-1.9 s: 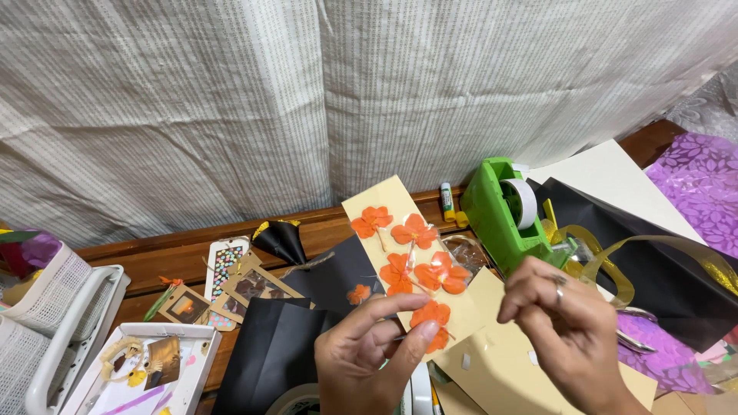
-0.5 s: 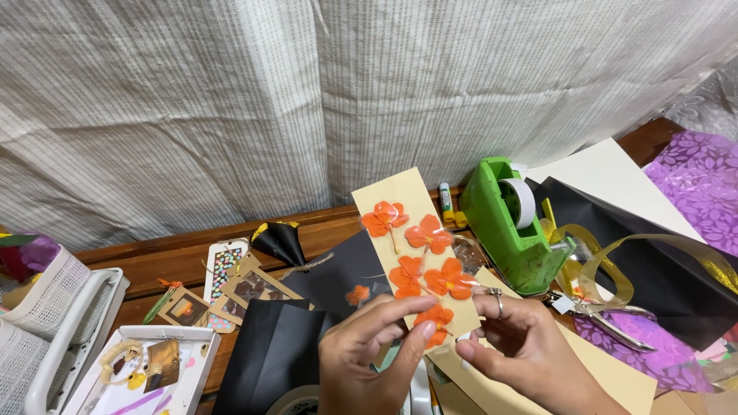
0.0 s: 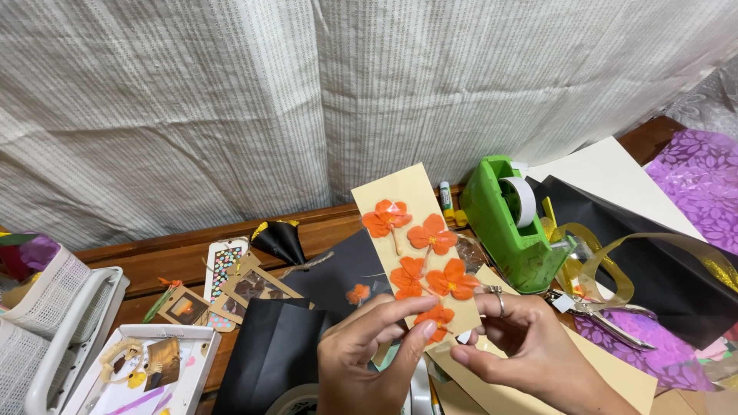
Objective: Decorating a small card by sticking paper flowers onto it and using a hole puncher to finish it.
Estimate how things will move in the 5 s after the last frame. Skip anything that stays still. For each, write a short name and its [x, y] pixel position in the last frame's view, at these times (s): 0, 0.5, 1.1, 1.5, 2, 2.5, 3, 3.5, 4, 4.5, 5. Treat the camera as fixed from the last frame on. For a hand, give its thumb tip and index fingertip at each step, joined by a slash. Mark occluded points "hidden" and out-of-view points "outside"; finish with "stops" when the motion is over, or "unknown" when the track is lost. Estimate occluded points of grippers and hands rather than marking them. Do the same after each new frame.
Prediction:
cream card with orange flowers: [416, 254] [419, 255] [426, 252] [404, 263] [409, 288] [422, 305] [430, 314] [428, 300] [424, 307] [410, 310] [330, 258]
left hand: [430, 322]/[437, 300] [431, 320]/[441, 303] [409, 313]/[379, 252] [429, 316]/[400, 271] [430, 317]/[421, 286] [432, 330]/[436, 314] [434, 318]/[436, 326] [412, 289]/[420, 278] [418, 296]/[420, 288] [420, 308]/[417, 290] [351, 263]/[357, 246]
right hand: [451, 352]/[446, 318] [463, 328]/[464, 349] [467, 309]/[461, 337] [448, 325]/[446, 336] [450, 339]/[439, 341] [444, 381]/[449, 369] [453, 341]/[442, 349] [446, 341]/[445, 346] [443, 344]/[439, 347] [435, 348]/[431, 349] [634, 284]/[621, 271]

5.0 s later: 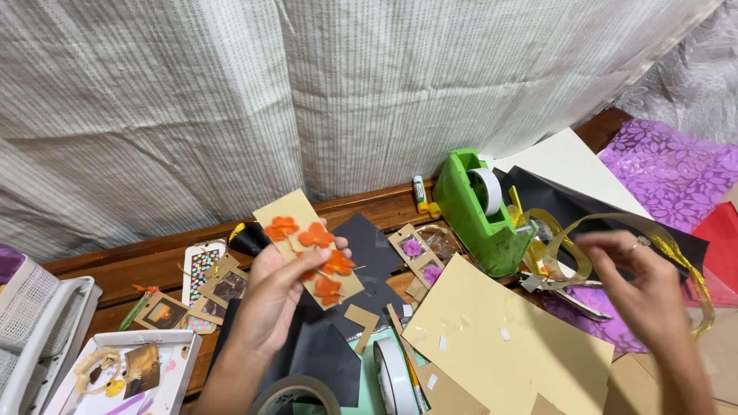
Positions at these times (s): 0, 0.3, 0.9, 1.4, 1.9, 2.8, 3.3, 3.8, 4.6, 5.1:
cream card with orange flowers: [309, 249] [346, 268] [344, 284] [369, 345] [360, 364] [360, 379] [363, 380] [366, 383] [363, 369] [360, 365]
metal hole puncher: [567, 294] [564, 293] [575, 269] [466, 306] [453, 343] [455, 359] [459, 363] [461, 365] [440, 313] [431, 299]
left hand: [329, 253]/[334, 237] [346, 263]/[355, 251] [345, 273]/[354, 256] [386, 334]/[403, 285] [375, 357]/[410, 312] [369, 371]/[416, 338] [375, 374]/[420, 339] [372, 375]/[418, 336] [358, 361]/[399, 323] [368, 359]/[389, 293]
right hand: [588, 259]/[577, 248] [567, 307]/[571, 294] [593, 269]/[558, 291] [479, 306]/[494, 321] [464, 347]/[468, 337] [461, 371]/[460, 365] [463, 377]/[462, 366] [466, 372]/[467, 370] [427, 355]/[420, 332] [406, 336]/[411, 317]

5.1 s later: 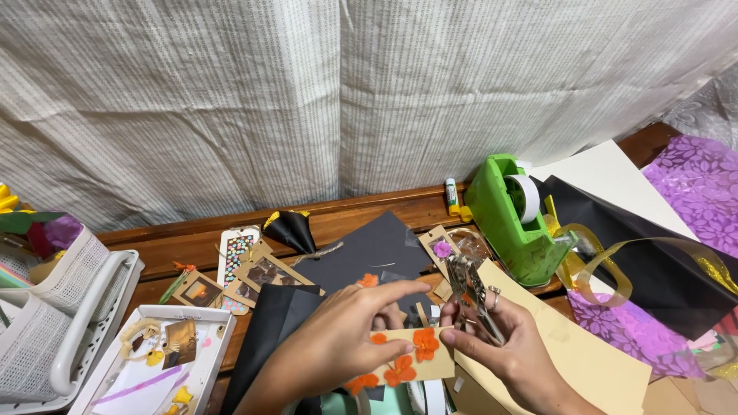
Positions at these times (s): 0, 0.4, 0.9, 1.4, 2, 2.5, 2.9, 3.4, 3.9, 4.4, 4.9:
cream card with orange flowers: [398, 356] [407, 308] [409, 320] [436, 240] [445, 229] [425, 210] [422, 210] [453, 237] [449, 236] [448, 238] [455, 239]
metal hole puncher: [473, 297] [503, 260] [509, 271] [557, 244] [548, 279] [505, 312] [473, 334] [474, 350] [478, 345] stops
left hand: [410, 350]/[433, 288] [435, 328]/[420, 244] [404, 304]/[416, 282] [458, 312]/[453, 320] [441, 299]/[426, 318] [428, 283]/[390, 317] [427, 283]/[427, 305] [456, 316]/[458, 327] [461, 317]/[456, 352] [455, 319]/[440, 345] [460, 319]/[446, 346]
right hand: [443, 332]/[448, 314] [465, 299]/[471, 276] [472, 308]/[476, 286] [504, 268]/[516, 253] [477, 310]/[499, 289] [495, 330]/[464, 318] [467, 348]/[449, 333] [477, 366]/[448, 358] [481, 361]/[452, 357] [477, 360]/[454, 356] [479, 360]/[451, 344]

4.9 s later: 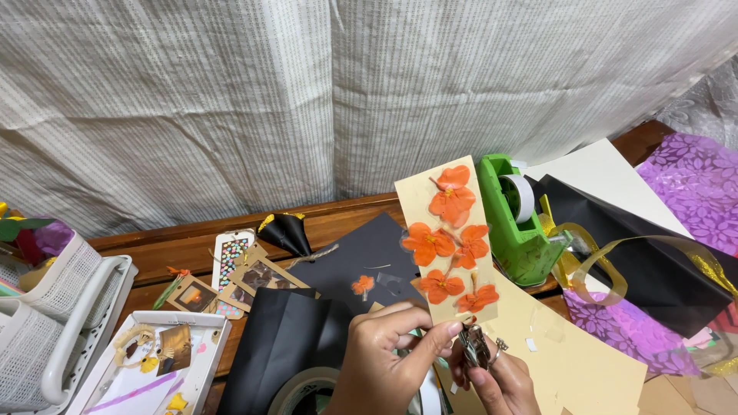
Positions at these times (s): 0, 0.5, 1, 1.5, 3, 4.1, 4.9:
cream card with orange flowers: [449, 242] [440, 241] [436, 246] [427, 255] [387, 256] [445, 343] [473, 248]
metal hole puncher: [475, 347] [473, 344] [473, 342] [479, 344] [484, 332] [545, 367] [497, 371]
left hand: [454, 323]/[441, 351] [450, 316]/[437, 339] [491, 351]/[474, 328] [474, 338]/[471, 325] [438, 296]/[447, 311] [425, 296]/[427, 294] [438, 228]/[450, 215]
right hand: [475, 363]/[447, 347] [473, 360]/[451, 367] [478, 369]/[471, 346] [466, 369]/[451, 346] [444, 341]/[440, 334] [513, 371]/[467, 330] [495, 392]/[479, 371]

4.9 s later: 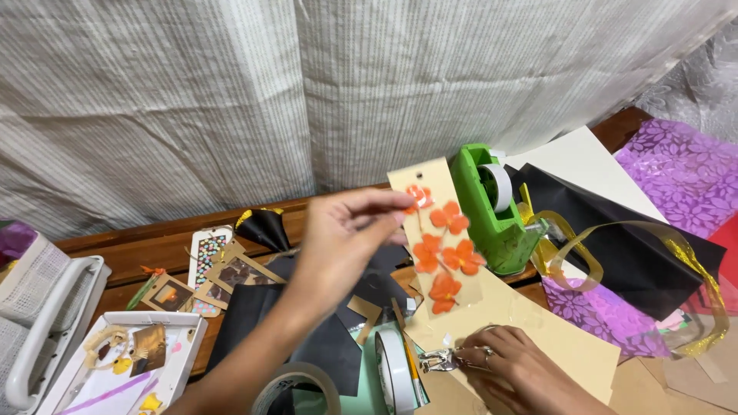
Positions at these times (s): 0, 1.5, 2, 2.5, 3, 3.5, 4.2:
cream card with orange flowers: [436, 237] [421, 296] stops
metal hole puncher: [452, 361] [454, 327] stops
black-handled scissors: hidden hidden hidden [486, 376] [459, 313] [449, 305] [448, 302]
white tape roll: [394, 371] [387, 325] [383, 317] stops
left hand: [402, 218]/[413, 205] [400, 363]/[398, 321] [392, 355]/[400, 309] [388, 330]/[392, 298] stops

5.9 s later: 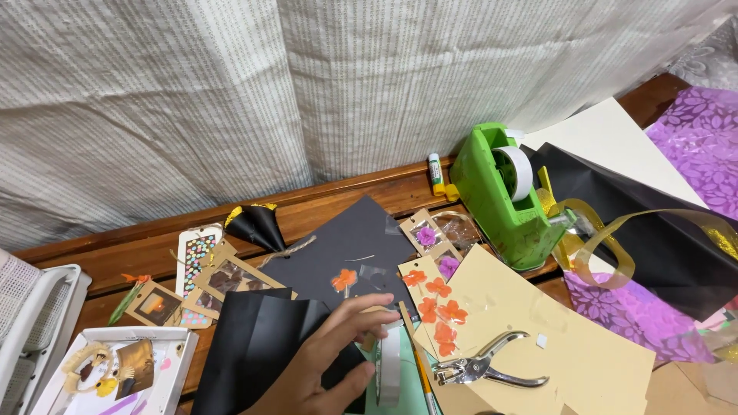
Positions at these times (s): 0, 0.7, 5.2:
white tape roll: [389, 364] [390, 332] [384, 346]
left hand: [374, 357]/[400, 320] [395, 355]/[439, 332] [397, 369]/[388, 329]

